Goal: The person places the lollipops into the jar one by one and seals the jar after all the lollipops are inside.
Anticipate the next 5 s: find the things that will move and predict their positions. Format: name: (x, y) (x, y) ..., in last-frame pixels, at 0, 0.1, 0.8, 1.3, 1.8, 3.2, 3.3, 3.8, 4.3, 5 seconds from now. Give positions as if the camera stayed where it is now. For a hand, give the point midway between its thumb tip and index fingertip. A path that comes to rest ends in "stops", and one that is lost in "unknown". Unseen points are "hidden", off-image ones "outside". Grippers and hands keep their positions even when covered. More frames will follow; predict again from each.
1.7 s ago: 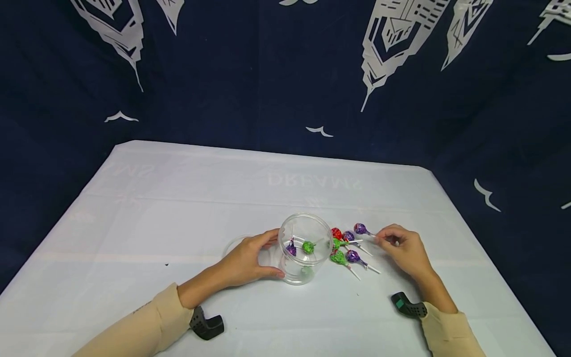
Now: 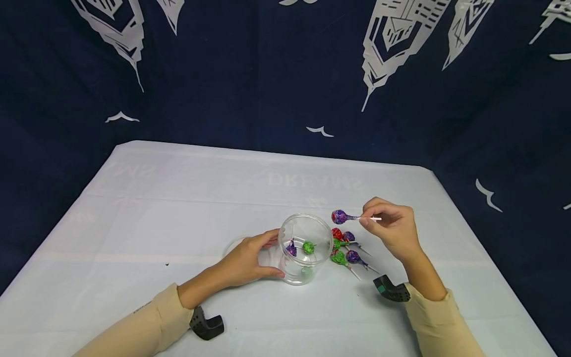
purple lollipop: (341, 217) (337, 217) (297, 258) stops
right hand: (366, 220) (363, 219) (346, 222) (354, 228) (358, 232) (365, 239) (365, 238) (363, 241) (360, 246) (360, 248)

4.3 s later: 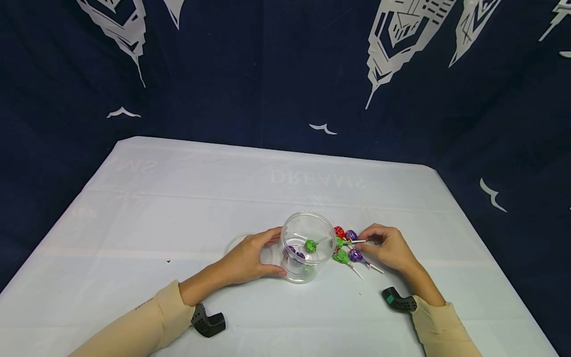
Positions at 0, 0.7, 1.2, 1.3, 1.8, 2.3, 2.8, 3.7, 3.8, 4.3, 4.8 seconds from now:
green lollipop: (340, 242) (340, 243) (341, 243) (340, 243) (341, 241) (342, 238) (345, 231) (344, 214) (344, 213) (329, 221) (308, 255)
right hand: (362, 245) (363, 246) (363, 247) (363, 247) (364, 247) (367, 244) (370, 237) (373, 221) (373, 221) (359, 225) (351, 231)

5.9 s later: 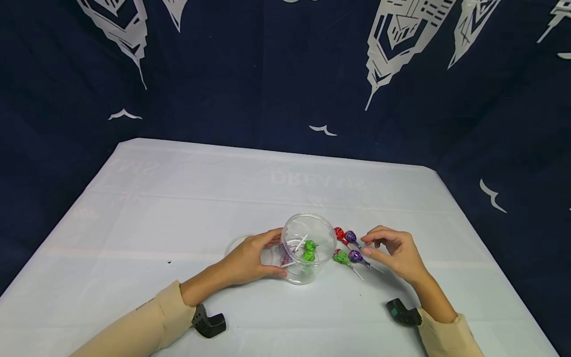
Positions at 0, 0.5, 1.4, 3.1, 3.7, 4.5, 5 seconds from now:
purple lollipop: (351, 237) (351, 237) (351, 237) (352, 237) (352, 236) (355, 227) (357, 221)
right hand: (369, 247) (374, 246) (370, 250) (371, 253) (373, 249) (378, 242) (380, 233)

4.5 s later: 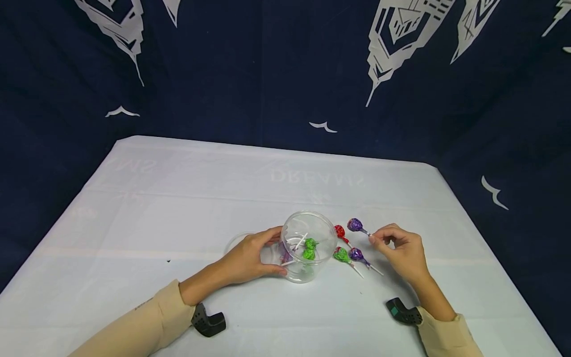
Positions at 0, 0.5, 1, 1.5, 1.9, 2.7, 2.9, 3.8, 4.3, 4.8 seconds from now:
purple lollipop: (356, 225) (358, 220) (350, 217) (341, 214) (328, 217) hidden hidden hidden hidden hidden
right hand: (379, 240) (381, 232) (378, 227) (369, 222) (356, 222) (346, 226) (348, 227) (362, 241) (368, 248) (374, 251)

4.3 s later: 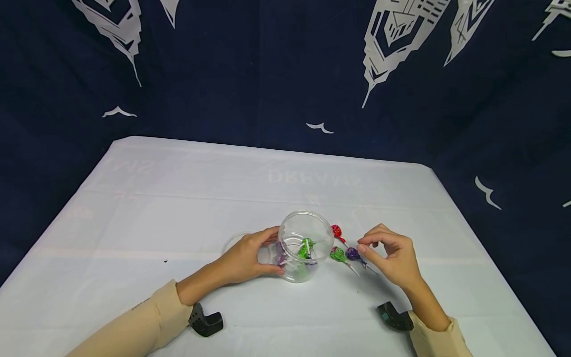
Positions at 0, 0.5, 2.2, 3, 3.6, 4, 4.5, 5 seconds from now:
purple lollipop: (353, 254) (353, 254) (354, 254) (355, 245) (357, 236) (358, 233) (356, 227) (352, 223)
right hand: (364, 246) (370, 251) (374, 267) (376, 256) (379, 248) (382, 243) (380, 235) (377, 228)

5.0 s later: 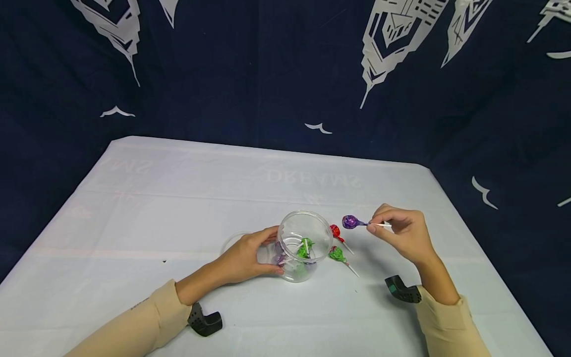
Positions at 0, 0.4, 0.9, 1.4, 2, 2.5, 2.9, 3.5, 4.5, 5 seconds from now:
purple lollipop: (351, 222) (346, 219) (335, 218) (322, 217) (295, 245) stops
right hand: (376, 227) (371, 223) (360, 221) (345, 218) (334, 218) (335, 219) (342, 227) (352, 237) (354, 239) (351, 247)

